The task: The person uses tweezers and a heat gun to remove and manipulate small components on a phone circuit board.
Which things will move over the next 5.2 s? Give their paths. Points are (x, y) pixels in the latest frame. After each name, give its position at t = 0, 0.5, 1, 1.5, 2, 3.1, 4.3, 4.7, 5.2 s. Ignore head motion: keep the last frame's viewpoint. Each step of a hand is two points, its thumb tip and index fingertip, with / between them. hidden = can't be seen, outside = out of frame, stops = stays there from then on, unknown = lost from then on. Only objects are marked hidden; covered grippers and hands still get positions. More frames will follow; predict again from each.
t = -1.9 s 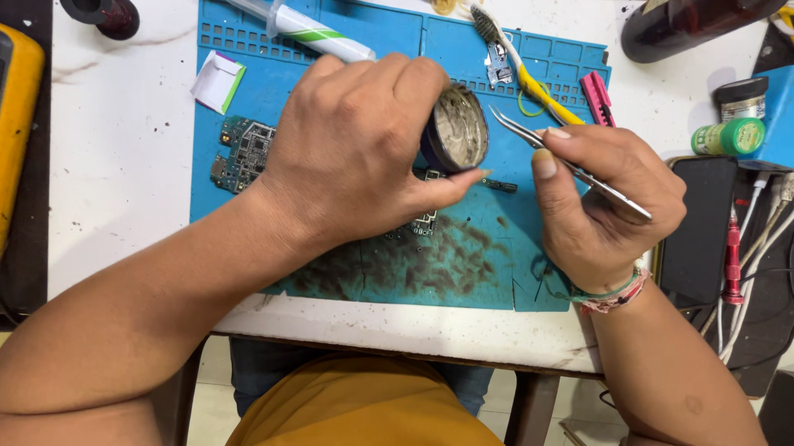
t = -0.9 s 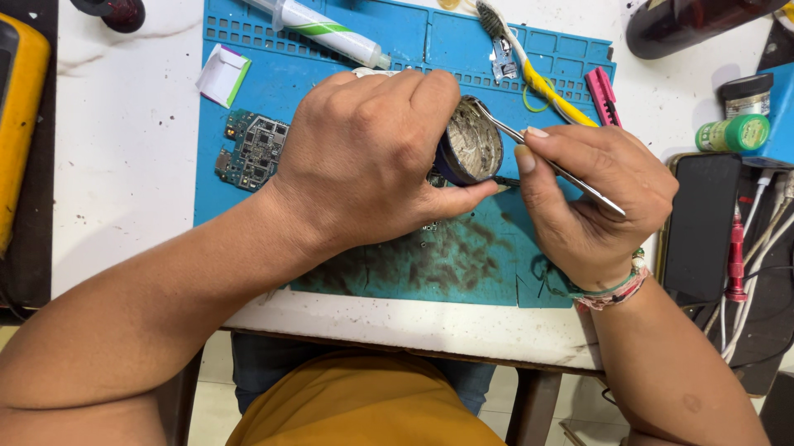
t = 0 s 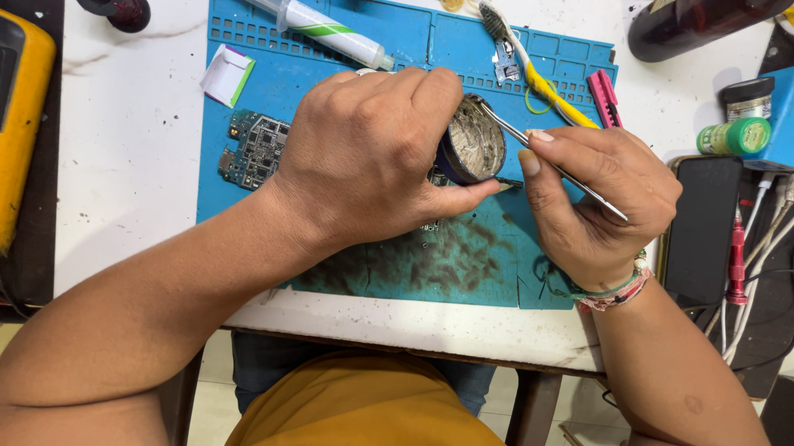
round dark tin of flux paste: (473, 140) (472, 140) (474, 141) (474, 140) (466, 124) (422, 47) stops
curved metal tweezers: (551, 162) (548, 163) (546, 163) (545, 164) (557, 160) (513, 204) (496, 218) stops
left hand: (492, 189)/(434, 124) (494, 188)/(436, 123) (493, 188)/(435, 121) (493, 189)/(431, 126) (489, 171)/(431, 100) (407, 226)/(397, 161) (405, 232)/(404, 161) stops
right hand: (528, 147)/(538, 136) (522, 147)/(532, 136) (522, 149)/(533, 135) (515, 151)/(528, 139) (528, 149)/(543, 132) (480, 200)/(489, 190) (471, 205)/(476, 199) stops

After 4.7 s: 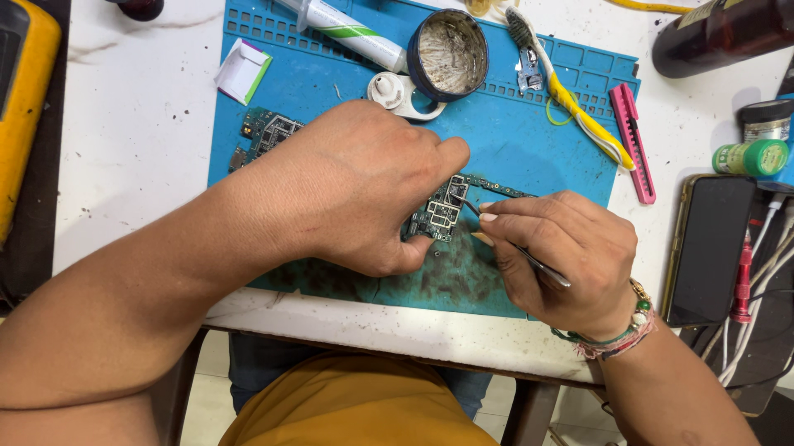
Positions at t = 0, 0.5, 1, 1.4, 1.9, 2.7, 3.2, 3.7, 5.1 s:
curved metal tweezers: (512, 243) (511, 244) (522, 242) (604, 190) (563, 198) (539, 208) stops
right hand: (486, 224)/(494, 221) (485, 228)/(492, 223) (496, 221)/(500, 216) (582, 178)/(584, 169) (544, 196)/(544, 180) (514, 212)/(516, 200) stops

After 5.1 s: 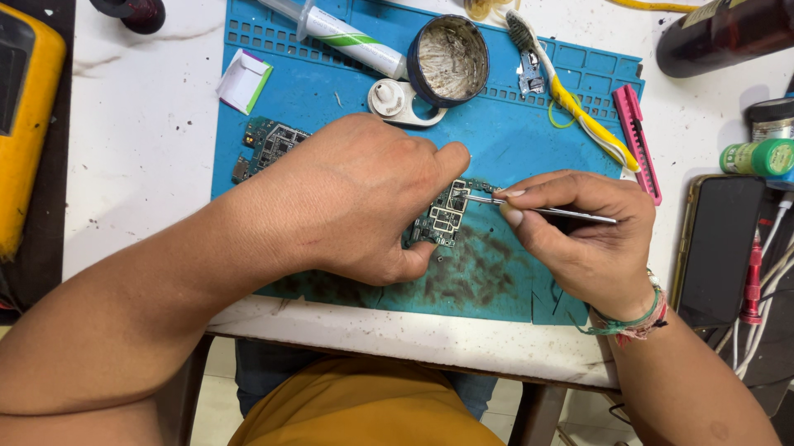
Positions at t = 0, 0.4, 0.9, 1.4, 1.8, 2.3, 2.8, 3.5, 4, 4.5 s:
curved metal tweezers: (540, 208) (540, 209) (572, 173) (550, 176) (555, 177) (568, 173) (660, 122) (570, 187) (557, 187) (557, 189)
right hand: (517, 216)/(514, 202) (516, 216)/(517, 203) (544, 170)/(559, 153) (525, 185)/(533, 165) (527, 183)/(535, 167) (549, 176)/(555, 160) (699, 141)/(692, 147) (541, 184)/(554, 171) (532, 185)/(540, 170) (532, 185)/(540, 173)

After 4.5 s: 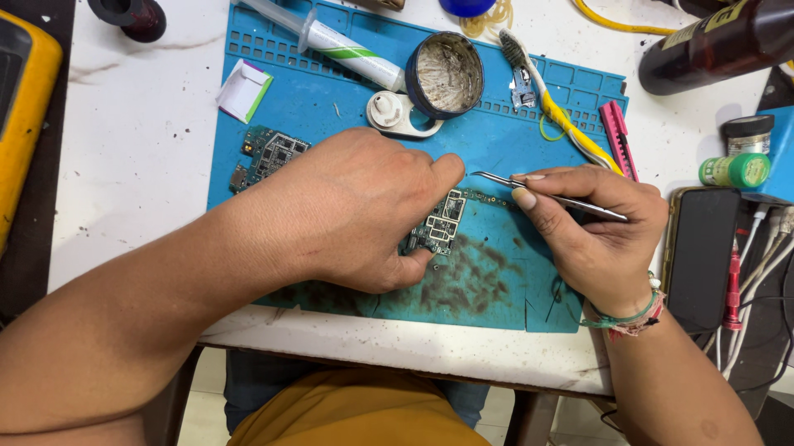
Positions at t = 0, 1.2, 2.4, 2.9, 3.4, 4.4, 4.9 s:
curved metal tweezers: (551, 197) (558, 195) (551, 190) (552, 190) (550, 202) (532, 220) (531, 219)
right hand: (527, 193)/(534, 182) (532, 191)/(540, 182) (526, 194)/(531, 180) (525, 193)/(533, 178) (526, 206)/(533, 196) (504, 226)/(510, 212) (503, 226)/(511, 211)

